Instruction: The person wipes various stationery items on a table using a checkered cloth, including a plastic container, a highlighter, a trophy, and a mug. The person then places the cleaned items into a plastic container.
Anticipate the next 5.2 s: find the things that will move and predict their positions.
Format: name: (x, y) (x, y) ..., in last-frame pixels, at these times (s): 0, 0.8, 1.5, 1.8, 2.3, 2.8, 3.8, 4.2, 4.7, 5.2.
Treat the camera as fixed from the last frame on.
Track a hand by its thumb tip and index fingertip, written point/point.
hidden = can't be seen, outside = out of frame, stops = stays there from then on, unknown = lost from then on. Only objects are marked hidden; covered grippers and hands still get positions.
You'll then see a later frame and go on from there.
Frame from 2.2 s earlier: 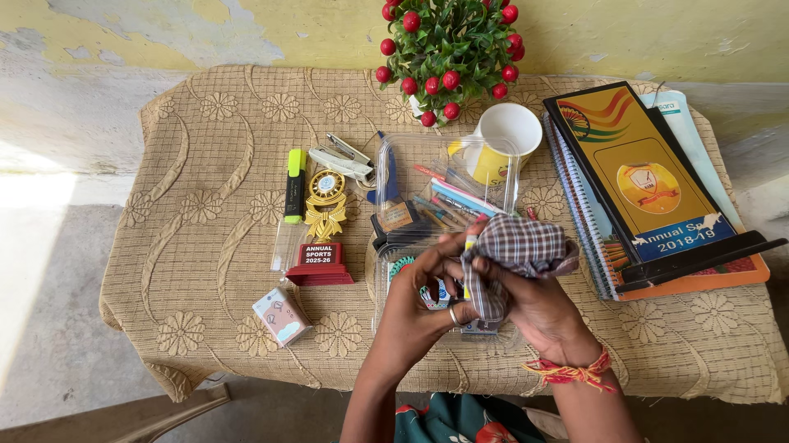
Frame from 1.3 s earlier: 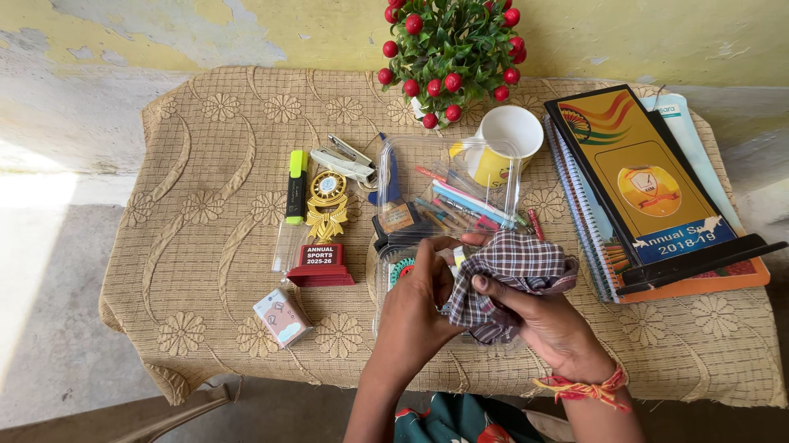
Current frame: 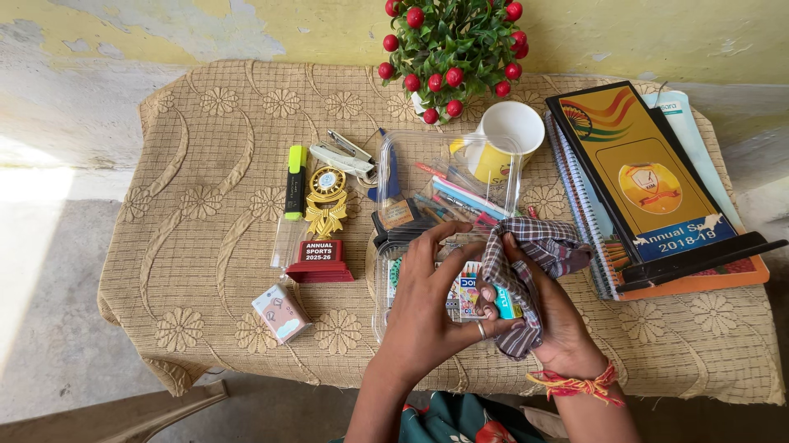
checkered cloth: (530, 258) (512, 281) (525, 258) (532, 262) (521, 277) (510, 275) (530, 251) (534, 257) (526, 274) (507, 284)
green and yellow eraser: (503, 302) (464, 260) (492, 289) (493, 309) (478, 271) (477, 280) (475, 300) (479, 271) (471, 254) (458, 254)
left hand: (510, 329)/(481, 245) (465, 316)/(465, 237) (494, 326)/(473, 237) (492, 328)/(483, 237) (493, 320)/(478, 228) (447, 298)/(474, 224) (477, 302)/(480, 234) (481, 289)/(483, 244) (461, 260)/(474, 229) (457, 269)/(455, 259)
right hand: (519, 247)/(489, 248) (489, 294)/(492, 265) (508, 255)/(484, 255) (513, 260)/(496, 255) (515, 275)/(477, 265) (471, 275)/(480, 253) (516, 240)/(503, 230) (508, 253)/(498, 253) (497, 279)/(492, 267) (491, 296)/(501, 239)

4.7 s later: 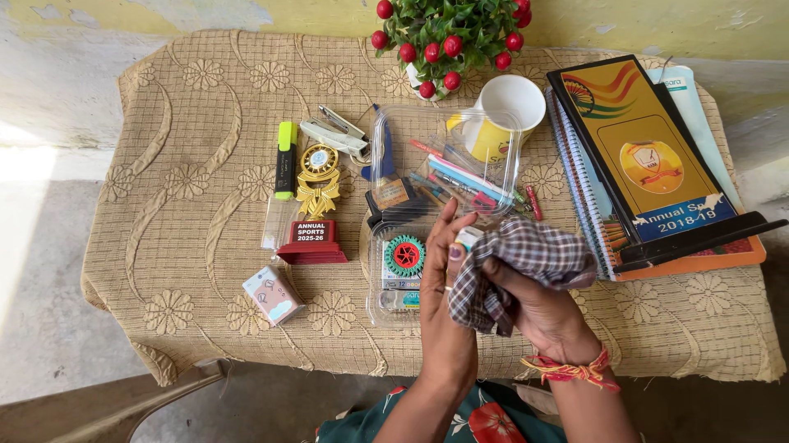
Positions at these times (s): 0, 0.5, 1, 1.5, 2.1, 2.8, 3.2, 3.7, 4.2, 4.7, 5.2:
checkered cloth: (524, 261) (504, 272) (476, 297) (465, 298) (450, 300) (451, 295) (451, 297) (491, 257) (442, 263) (289, 250) (275, 254)
green and yellow eraser: (469, 241) (455, 241) (426, 294) (427, 301) (419, 297) (419, 302) (417, 303) (433, 301) stops
clear plastic container with hinged lid: (422, 261) (422, 261) (422, 261) (422, 261) (422, 261) (422, 261) (422, 261) (422, 261) (422, 261) (438, 264) (440, 264)
left hand: (458, 247)/(472, 215) (454, 257)/(452, 247) (420, 301)/(405, 296) (392, 306)/(395, 302) (391, 297)/(390, 296) (389, 303)/(389, 294) (386, 303)/(386, 292) (412, 287)/(405, 275) (465, 283)/(426, 213) (271, 253)/(293, 233) (250, 260)/(282, 222)
right hand: (494, 267)/(489, 254) (488, 284)/(499, 225) (466, 319)/(458, 276) (462, 309)/(456, 276) (452, 316)/(441, 280) (456, 308)/(442, 278) (460, 310)/(443, 281) (483, 267)/(485, 218) (506, 249)/(449, 221) (520, 183)/(520, 163) (517, 172)/(532, 145)

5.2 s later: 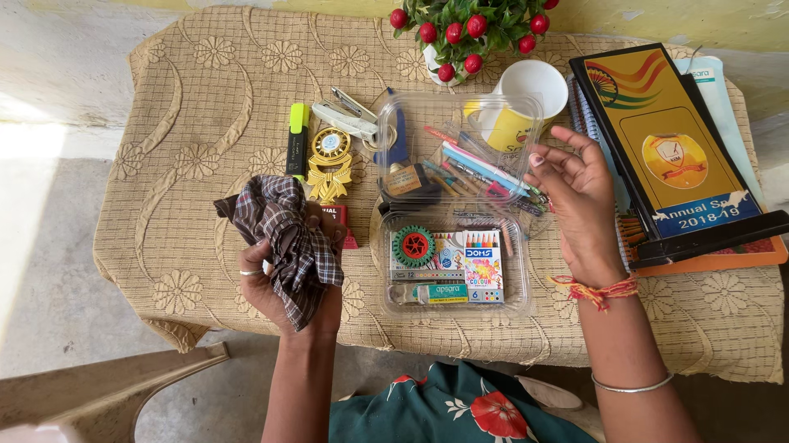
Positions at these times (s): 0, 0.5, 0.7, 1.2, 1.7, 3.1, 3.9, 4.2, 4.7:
checkered cloth: (287, 236) (292, 238) (299, 241) (382, 238) (452, 250) (367, 217) (411, 258) stops
green and yellow eraser: (445, 292) (445, 292) (445, 292) (445, 292) hidden (471, 299) (497, 211) (368, 145) (321, 72)
clear plastic container with hinged lid: (455, 252) (455, 252) (454, 253) (466, 254) (471, 254) (476, 261) (510, 163) (377, 95) (328, 34)
left hand: (261, 242)/(293, 205) (268, 239)/(306, 202) (268, 244)/(315, 208) (370, 244)/(387, 235) (460, 281)/(443, 226) (361, 229)/(363, 203) (368, 170)/(393, 164) (272, 124)/(287, 108) (246, 36)/(255, 25)
right hand: (536, 160)/(552, 132) (571, 181)/(551, 176) (552, 206)/(538, 196) (526, 233)/(527, 212) (520, 251)/(526, 229) (554, 285)/(539, 279) (603, 207)/(583, 201) (462, 133)/(449, 133) (389, 64)/(391, 80)

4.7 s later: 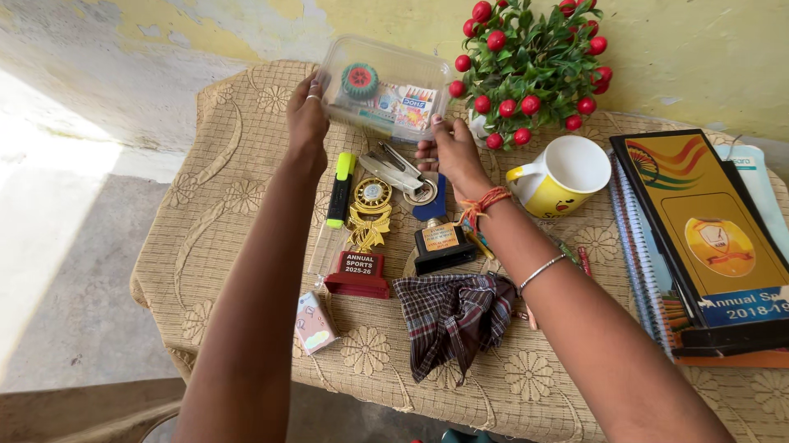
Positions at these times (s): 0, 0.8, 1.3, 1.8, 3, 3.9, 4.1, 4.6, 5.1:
checkered cloth: (454, 317) (454, 317) (454, 317) (454, 317) (531, 247) (512, 271) (494, 266) (514, 268) (483, 289)
off-white stapler: (394, 169) (394, 169) (383, 143) (381, 190) (514, 267) (481, 258) (480, 244) (491, 255) (455, 262)
left hand: (316, 87)/(323, 78) (340, 94)/(334, 86) (329, 123)/(321, 112) (363, 180)/(365, 160) (515, 288)/(479, 237) (473, 277)/(460, 243) (482, 276)/(468, 234) (474, 273)/(470, 236) (440, 265)/(484, 231)
right hand: (435, 119)/(436, 132) (443, 112)/(438, 118) (384, 160)/(401, 147) (428, 308)/(432, 252) (545, 236)/(522, 227) (508, 278)/(493, 267) (494, 276)/(491, 262) (515, 278)/(514, 251) (479, 303)/(481, 257)

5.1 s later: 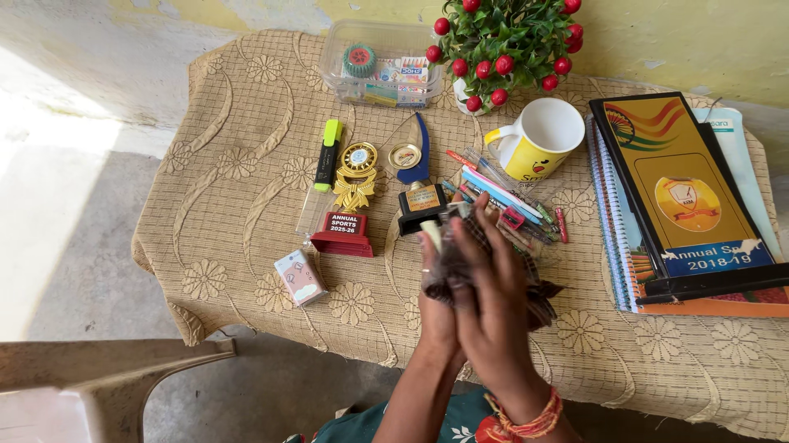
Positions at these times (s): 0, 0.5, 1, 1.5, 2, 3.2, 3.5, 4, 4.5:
checkered cloth: (462, 261) (488, 205) (500, 227) (486, 250) (503, 225) (473, 230) (495, 236) (474, 296) (535, 265)
off-white stapler: (435, 234) (469, 219) (473, 243) (469, 223) hidden (446, 205) (479, 199) (440, 227) (458, 250)
left hand: (419, 237)/(467, 203) (460, 239)/(452, 198) (448, 236)/(420, 200) (477, 247)/(472, 216) (480, 241)/(495, 218) (437, 228)/(469, 208) (463, 236)/(444, 196) (417, 218)/(451, 195) (429, 229)/(455, 199)
right hand: (457, 274)/(458, 226) (493, 206)/(479, 199) (507, 232)/(491, 217) (482, 262)/(501, 214) (497, 237)/(512, 196) (462, 255)/(477, 204) (473, 251)/(516, 195) (466, 291)/(464, 251) (555, 245)/(556, 204)

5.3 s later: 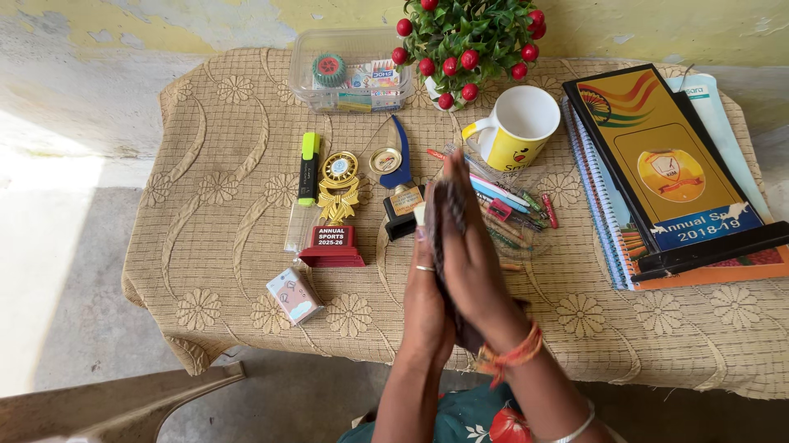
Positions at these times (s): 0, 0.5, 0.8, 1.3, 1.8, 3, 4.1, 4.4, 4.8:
checkered cloth: (446, 234) (480, 252) (489, 314) (455, 230) (465, 225) (458, 218) (425, 234) (443, 252) (464, 253)
off-white stapler: (422, 218) (445, 234) (470, 235) (457, 231) (444, 227) (434, 222) (415, 223) (421, 230) (430, 232)
left hand: (419, 231)/(435, 202) (440, 231)/(411, 196) (479, 241)/(480, 219) (445, 244)/(472, 239) (453, 243)/(471, 248) (440, 239)/(458, 241) (415, 251)/(441, 250) (432, 257)/(451, 247) (418, 253)/(442, 242)
right hand: (445, 212)/(454, 159) (474, 241)/(463, 241) (511, 218)/(482, 231) (452, 212)/(455, 165) (467, 221)/(480, 182) (454, 218)/(469, 174) (433, 244)/(442, 192) (428, 194)/(430, 162) (477, 205)/(465, 174)

